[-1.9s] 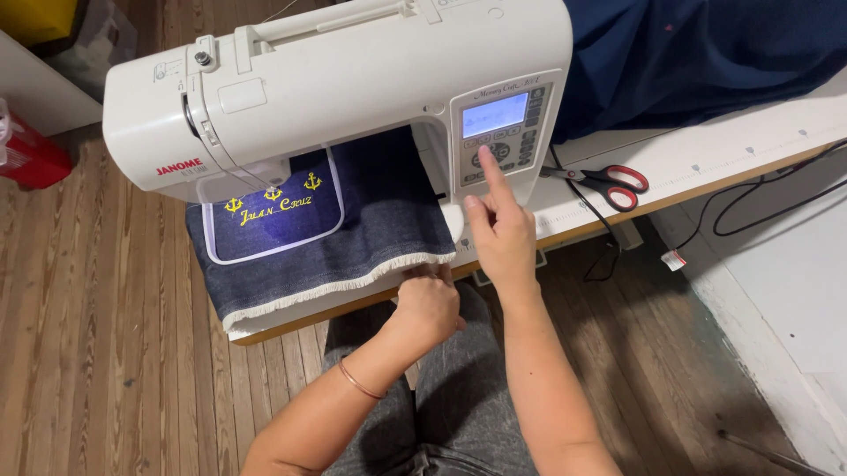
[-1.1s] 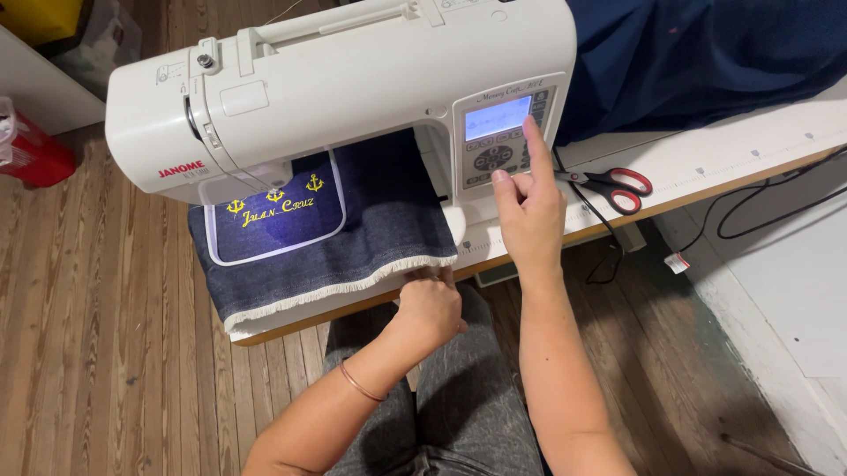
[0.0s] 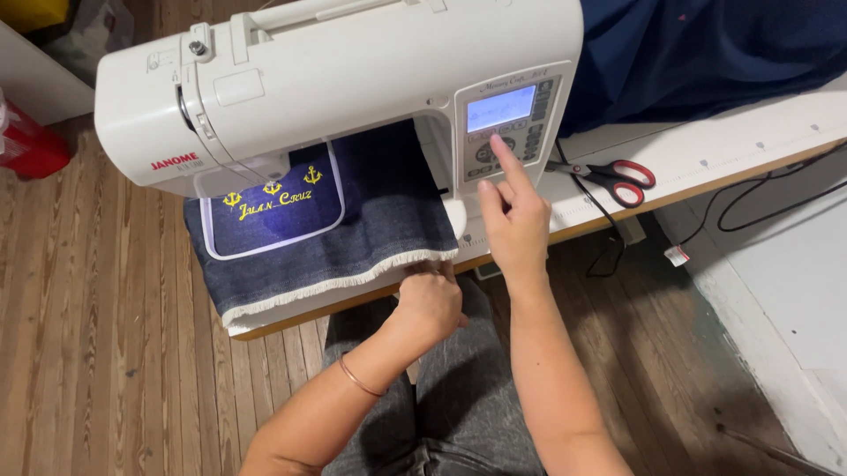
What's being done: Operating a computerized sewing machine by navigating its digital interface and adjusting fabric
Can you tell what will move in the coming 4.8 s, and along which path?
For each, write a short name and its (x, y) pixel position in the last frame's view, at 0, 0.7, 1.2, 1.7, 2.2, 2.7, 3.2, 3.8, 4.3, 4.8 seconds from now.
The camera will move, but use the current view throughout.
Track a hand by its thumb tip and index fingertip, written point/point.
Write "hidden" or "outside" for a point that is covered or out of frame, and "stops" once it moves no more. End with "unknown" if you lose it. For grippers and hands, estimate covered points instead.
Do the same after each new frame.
right hand: (489, 186)/(493, 141) (491, 193)/(500, 146) (490, 194)/(500, 146) (492, 194)/(500, 146) (481, 188)/(490, 138) (486, 195)/(507, 142) (488, 189)/(498, 143) (494, 186)/(507, 136) (498, 181)/(519, 127) (489, 161)/(507, 117)

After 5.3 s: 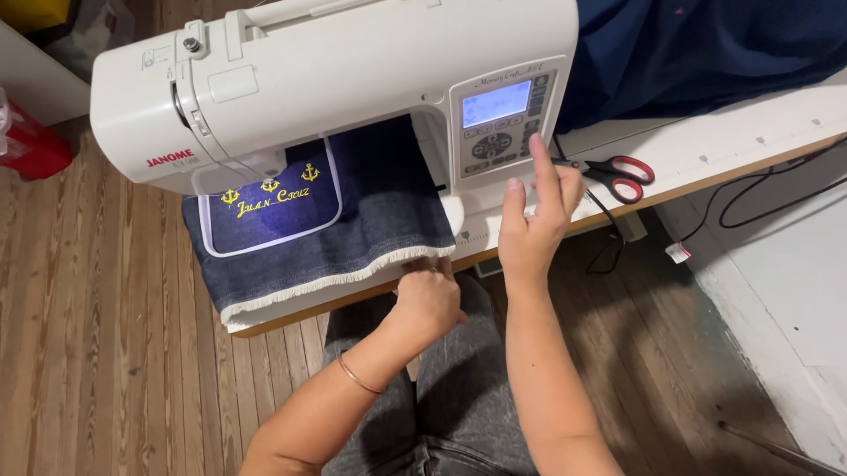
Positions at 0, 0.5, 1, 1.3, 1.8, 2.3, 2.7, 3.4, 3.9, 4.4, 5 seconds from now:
right hand: (514, 181)/(534, 139) (492, 157)/(498, 112) (505, 165)/(520, 113) (489, 166)/(503, 112) (492, 166)/(501, 111) (499, 180)/(512, 121) (488, 168)/(501, 109) (492, 165)/(500, 112) (511, 196)/(521, 149) (520, 180)/(536, 124) (499, 187)/(506, 134)

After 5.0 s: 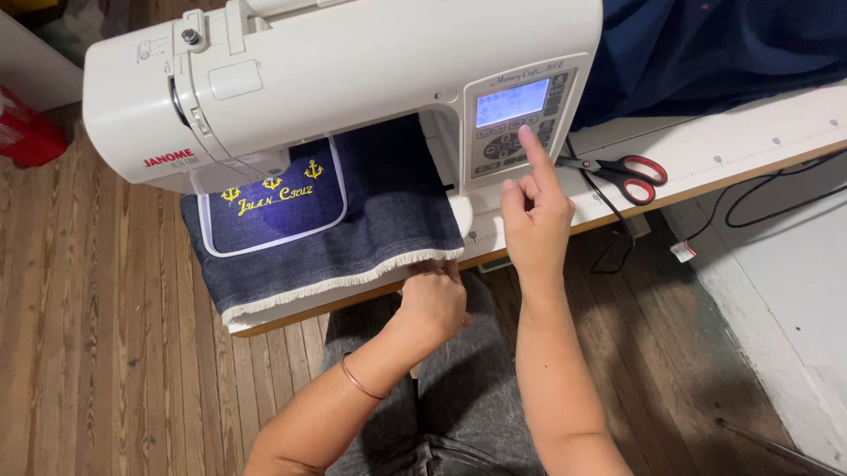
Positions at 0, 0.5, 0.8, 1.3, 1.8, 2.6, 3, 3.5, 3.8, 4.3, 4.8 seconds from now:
right hand: (513, 186)/(523, 132) (518, 196)/(530, 143) (525, 206)/(532, 161) (520, 208)/(532, 155) (505, 181)/(551, 123) (503, 175)/(531, 128) (502, 175)/(533, 130) (498, 172)/(514, 125) (515, 165)/(530, 126) (522, 178)/(555, 141) (525, 178)/(563, 128)

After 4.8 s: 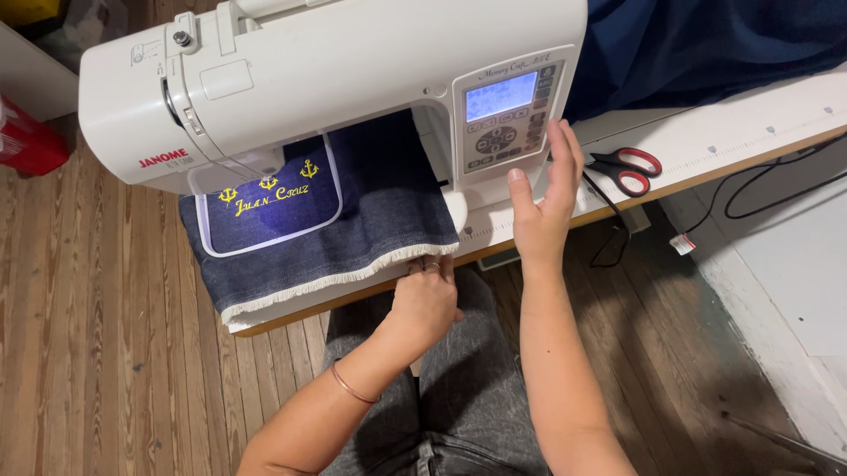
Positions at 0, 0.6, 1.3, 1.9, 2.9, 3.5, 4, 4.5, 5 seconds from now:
right hand: (517, 171)/(554, 120) (512, 165)/(541, 121) (532, 169)/(564, 120) (511, 190)/(522, 153) (509, 190)/(525, 147) (501, 193)/(532, 141) (492, 201)/(503, 154) (489, 187)/(498, 135) (492, 188)/(498, 137)

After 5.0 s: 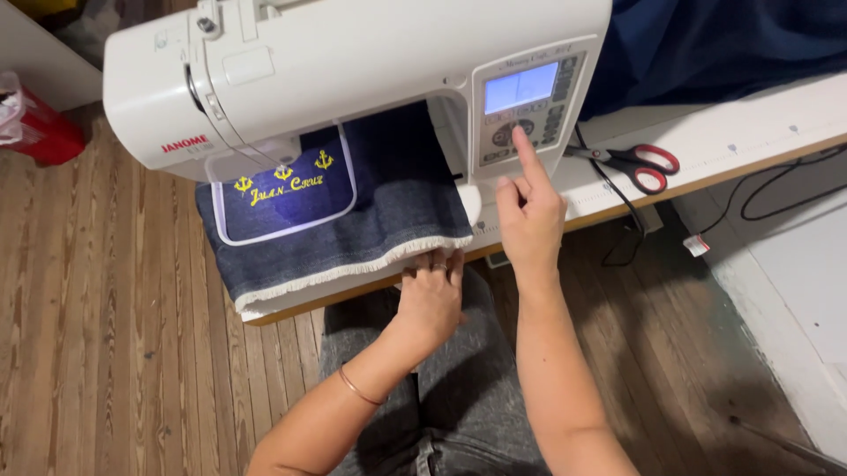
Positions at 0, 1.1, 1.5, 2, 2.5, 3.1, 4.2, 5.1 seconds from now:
dark denim fabric with yellow embroidery: (341, 214) (341, 214) (341, 214) (343, 213) (345, 217) (344, 218) (345, 216) (355, 225)
left hand: (465, 323)/(456, 250) (466, 323)/(460, 251) (462, 326)/(458, 253) (451, 303)/(457, 256) (449, 280)/(463, 256) (450, 279)/(463, 255) (447, 277)/(464, 256) (473, 244)/(463, 191)
right hand: (510, 183)/(519, 132) (517, 167)/(533, 118) (530, 165)/(543, 127) (534, 174)/(584, 122) (532, 174)/(567, 120) (528, 189)/(575, 142) (516, 179)/(539, 133) (534, 170)/(561, 117)

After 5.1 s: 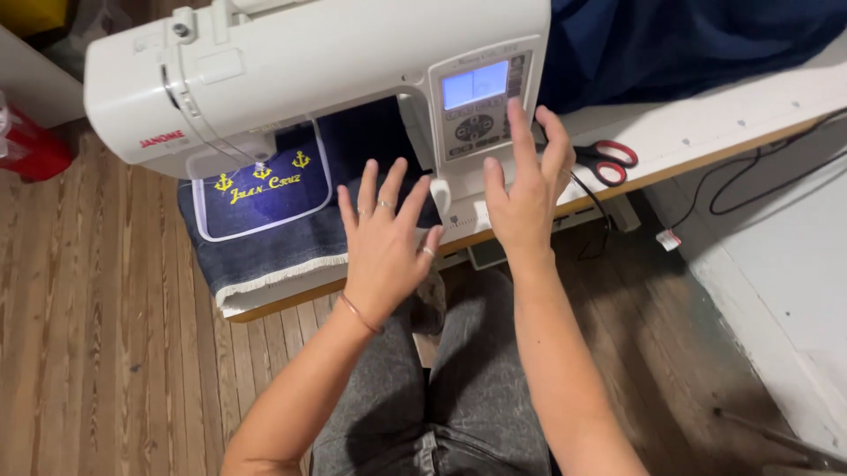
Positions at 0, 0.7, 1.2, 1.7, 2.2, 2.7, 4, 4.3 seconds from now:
left hand: (438, 230)/(426, 180) (467, 241)/(449, 191) (470, 241)/(451, 193) (466, 243)/(450, 195) (447, 218)/(452, 195) stops
right hand: (491, 158)/(509, 106) (485, 156)/(503, 104) (483, 148)/(497, 104) (483, 155)/(519, 100) (479, 160)/(502, 107) (479, 159)/(503, 108) (472, 149)/(483, 100) (475, 139)/(488, 100)

